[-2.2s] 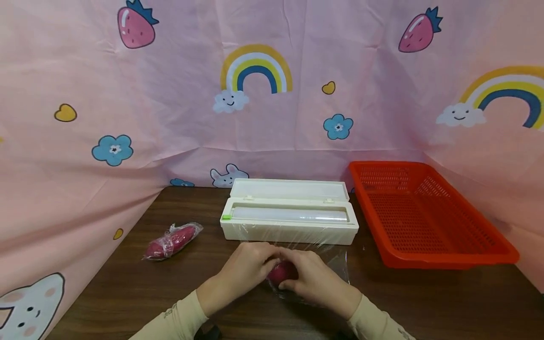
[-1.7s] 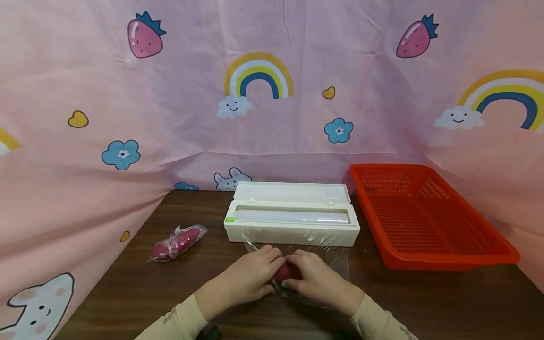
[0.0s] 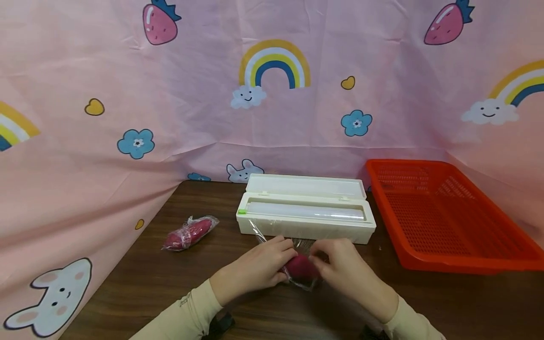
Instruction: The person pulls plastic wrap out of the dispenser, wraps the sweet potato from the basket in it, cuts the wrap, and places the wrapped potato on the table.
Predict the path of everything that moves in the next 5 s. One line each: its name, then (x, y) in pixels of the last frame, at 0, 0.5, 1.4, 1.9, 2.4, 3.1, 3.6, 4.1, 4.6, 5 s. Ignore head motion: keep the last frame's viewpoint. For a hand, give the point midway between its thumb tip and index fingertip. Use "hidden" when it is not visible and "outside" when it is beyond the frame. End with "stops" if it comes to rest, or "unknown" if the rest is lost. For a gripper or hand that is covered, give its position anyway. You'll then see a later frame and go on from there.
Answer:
purple sweet potato: (298, 266) (292, 265) (292, 256) (295, 254) (299, 250) (297, 248) (297, 247) (299, 245) stops
clear plastic wrap sheet: (298, 251) (296, 247) (298, 244) (300, 245) (302, 243) (300, 242) (300, 241) (301, 238) stops
left hand: (284, 267) (283, 268) (285, 258) (286, 255) (287, 251) (285, 246) (286, 248) (282, 246) stops
right hand: (302, 259) (288, 261) (287, 256) (290, 247) (289, 239) (294, 249) (299, 246) (298, 245) (296, 245) (303, 242)

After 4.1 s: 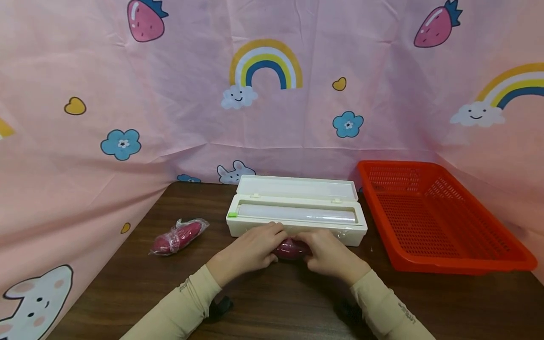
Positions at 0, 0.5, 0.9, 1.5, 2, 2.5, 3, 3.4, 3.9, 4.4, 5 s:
green slide cutter of the wrap dispenser: (232, 214) (232, 214) (232, 214) (232, 214) (232, 214) (229, 213) (230, 214) (237, 214) (252, 215) (282, 216) (289, 217)
left hand: (274, 249) (274, 247) (274, 248) (240, 214) (220, 214) (221, 215) (222, 214) (228, 216) (243, 216) (274, 217) (281, 218)
right hand: (289, 247) (288, 248) (294, 244) (328, 223) (331, 226) (333, 232) stops

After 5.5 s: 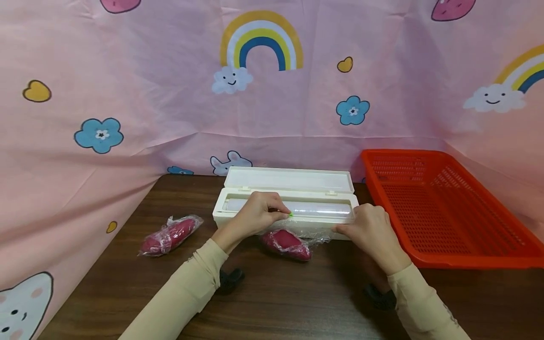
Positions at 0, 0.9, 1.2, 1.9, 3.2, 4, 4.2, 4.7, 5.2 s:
purple sweet potato: (286, 244) (286, 244) (286, 244) (286, 244) (337, 241) (340, 245) (340, 245) (344, 241) (346, 242)
clear plastic wrap sheet: (294, 238) (294, 238) (294, 238) (294, 238) (339, 234) (343, 238) (343, 237) (347, 236) (348, 237)
green slide cutter of the wrap dispenser: (290, 214) (286, 213) (281, 213) (288, 214) (348, 218) (336, 215) (332, 214) hidden hidden
left hand: (282, 215) (278, 214) (274, 213) (279, 215) (336, 218) (330, 218) (328, 216) (344, 216) (345, 215)
right hand: (333, 228) (336, 229) (337, 229) (337, 228) (344, 227) (346, 227) (346, 226) (346, 224) (342, 221)

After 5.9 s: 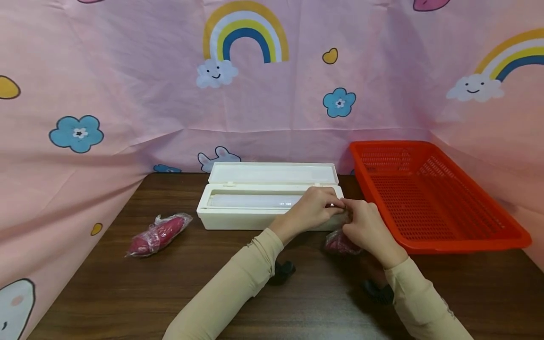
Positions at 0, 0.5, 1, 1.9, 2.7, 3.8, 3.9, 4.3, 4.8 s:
purple sweet potato: (342, 243) (343, 253) (334, 285) (310, 251) (289, 236) (291, 238) (292, 240) (291, 253) (297, 254)
clear plastic wrap sheet: (341, 240) (343, 248) (335, 279) (312, 244) (293, 234) (293, 238) (294, 240) (294, 253) (299, 254)
left hand: (336, 210) (336, 210) (336, 210) (297, 250) (280, 235) (283, 239) (285, 242) (286, 253) (287, 256)
right hand: (333, 216) (336, 220) (335, 245) (305, 207) (296, 228) (278, 242) (278, 246) (286, 249) (285, 250)

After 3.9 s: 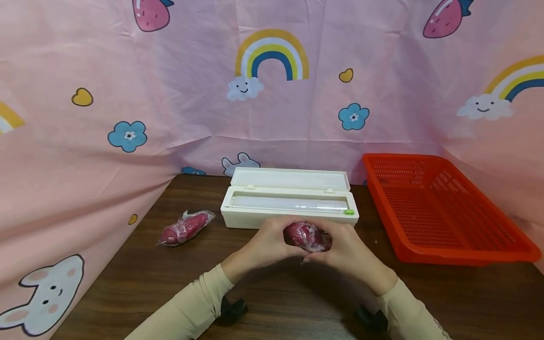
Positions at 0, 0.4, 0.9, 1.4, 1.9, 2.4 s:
purple sweet potato: (306, 236) (304, 250) (310, 252) (306, 256) (264, 251) (205, 227)
clear plastic wrap sheet: (308, 236) (307, 250) (311, 252) (306, 258) (266, 252) (208, 228)
left hand: (300, 238) (299, 249) (300, 252) (298, 259) (250, 256) (199, 243)
right hand: (293, 240) (300, 246) (299, 248) (296, 252) (288, 251) (291, 253)

